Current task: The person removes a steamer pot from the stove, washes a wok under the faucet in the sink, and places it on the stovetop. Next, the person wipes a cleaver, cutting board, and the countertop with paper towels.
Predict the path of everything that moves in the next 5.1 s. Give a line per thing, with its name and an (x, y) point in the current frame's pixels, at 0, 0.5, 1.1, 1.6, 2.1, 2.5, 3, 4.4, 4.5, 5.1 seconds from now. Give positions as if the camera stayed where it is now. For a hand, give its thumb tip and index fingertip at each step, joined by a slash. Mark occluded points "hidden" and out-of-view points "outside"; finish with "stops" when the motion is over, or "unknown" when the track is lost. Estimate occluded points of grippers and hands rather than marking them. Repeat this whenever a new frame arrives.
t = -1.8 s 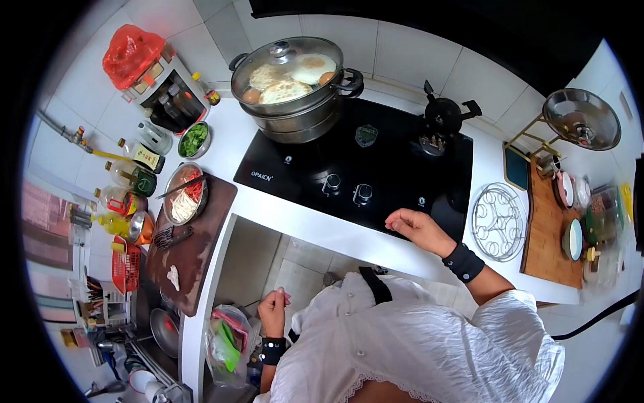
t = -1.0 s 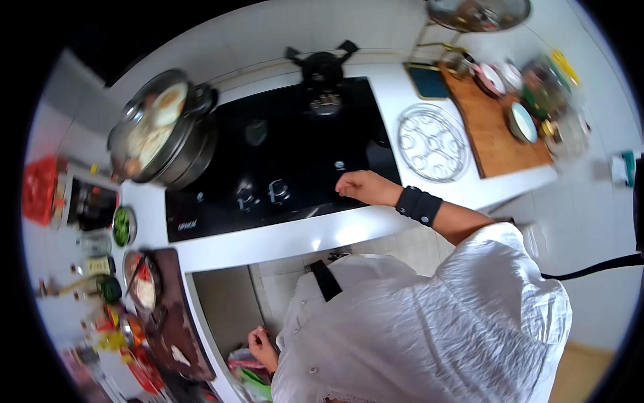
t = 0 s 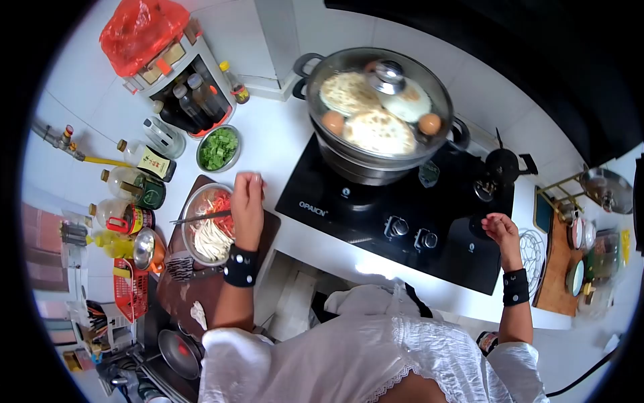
steel steamer pot with glass lid: (378, 115) (378, 115) (379, 112) (384, 109) (385, 108) (382, 107) (387, 101) (566, 287) (560, 275) (553, 268)
left hand: (256, 175)/(260, 183) (299, 82)/(298, 95) (297, 78)/(297, 92) (295, 82)/(301, 88) (296, 83)/(304, 89) (294, 79)/(301, 86) (295, 73)/(302, 79) (538, 241)/(536, 241) (528, 228)/(527, 226) (530, 219)/(524, 217)
right hand: (497, 215)/(488, 217) (485, 200)/(478, 201) (480, 163)/(470, 164) (462, 142)/(453, 147) (462, 137)/(452, 139) (465, 136)/(453, 135) (470, 133)/(457, 129) (582, 299)/(575, 301) (579, 291)/(572, 292) (568, 286)/(559, 289)

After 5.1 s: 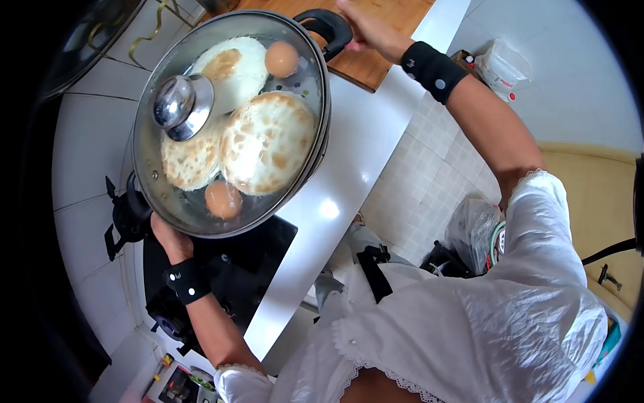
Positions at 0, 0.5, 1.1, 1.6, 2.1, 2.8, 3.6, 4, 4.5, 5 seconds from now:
steel steamer pot with glass lid: (232, 126) outside hidden hidden hidden hidden hidden hidden hidden hidden
left hand: (159, 199)/(166, 191) (289, 372)/(287, 365) outside outside unknown

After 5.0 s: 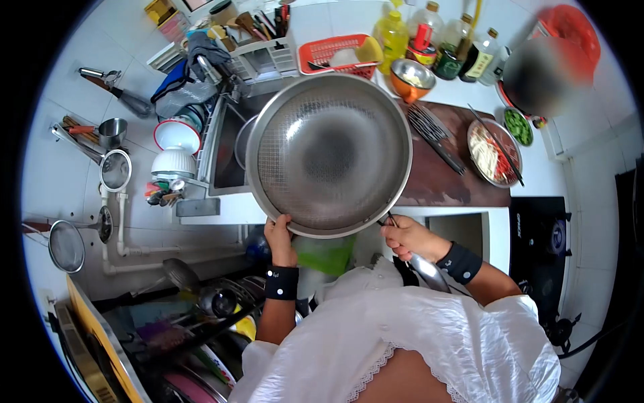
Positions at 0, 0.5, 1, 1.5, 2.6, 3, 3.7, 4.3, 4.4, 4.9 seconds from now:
steel wok with long handle: (329, 154) (293, 135) (284, 136) (285, 142) (289, 141) stops
chrome faucet lever: (236, 111) (236, 111) (214, 102) stops
left hand: (287, 217)/(284, 213) (229, 149)/(225, 145) (220, 118)/(226, 105) (221, 177)/(225, 181) (261, 181)/(263, 184) stops
right hand: (382, 229)/(391, 236) (321, 184)/(327, 190) (307, 180)/(312, 183) (310, 185)/(316, 190) (311, 189)/(317, 194) stops

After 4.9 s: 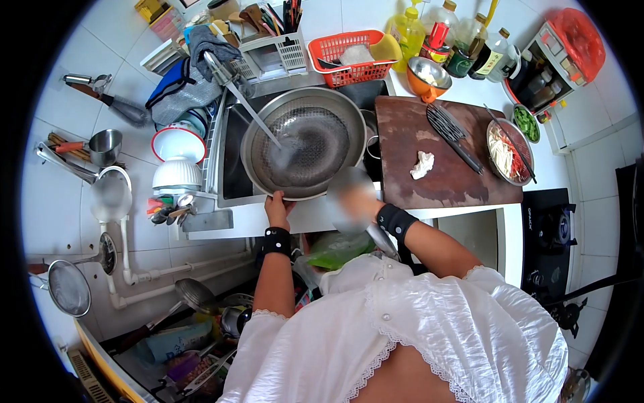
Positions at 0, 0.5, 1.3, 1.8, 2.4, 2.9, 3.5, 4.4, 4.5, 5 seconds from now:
steel wok with long handle: (303, 143) (303, 144) (304, 144) (304, 144) (303, 143) (304, 144) (305, 147) (309, 153) (309, 154) (309, 164)
left hand: (279, 191)/(282, 192) (279, 190)/(281, 192) (280, 191)/(281, 190) (281, 191)/(282, 191) (280, 189)/(283, 191) (280, 189)/(282, 191) (282, 198)/(284, 197) (286, 205)/(288, 205) (285, 206)/(287, 206) (289, 221)/(289, 220)
right hand: (336, 199)/(341, 200) (338, 199)/(341, 201) (345, 210)/(346, 208) (345, 207)/(345, 205) (337, 197)/(341, 201) (336, 197)/(341, 201) (341, 203)/(345, 206) (347, 211)/(351, 214) (347, 210)/(352, 214) (352, 219)/(358, 224)

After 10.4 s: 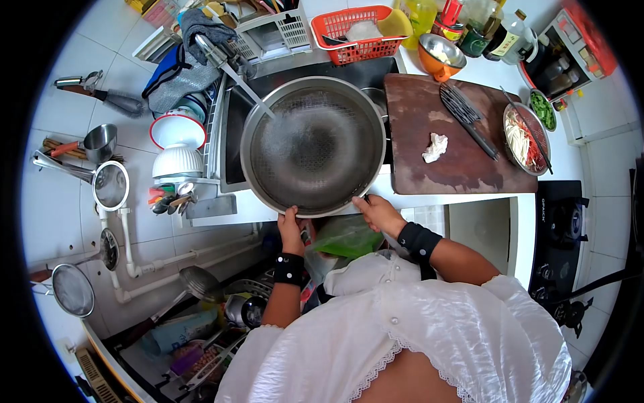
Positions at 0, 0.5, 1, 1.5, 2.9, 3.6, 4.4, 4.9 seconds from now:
chrome faucet lever: (222, 87) (222, 87) (222, 87) (222, 87) (222, 87) (224, 83) (247, 91) (247, 91)
left hand: (293, 207)/(294, 204) (233, 174)/(235, 168) (203, 101)/(218, 102) (200, 100)/(219, 95) unknown
right hand: (353, 198)/(363, 213) (351, 203)/(360, 216) (349, 207)/(355, 214) (349, 207)/(356, 217) (353, 204)/(363, 219) (354, 213)/(363, 216) (355, 212)/(364, 216) (359, 214)/(368, 218)

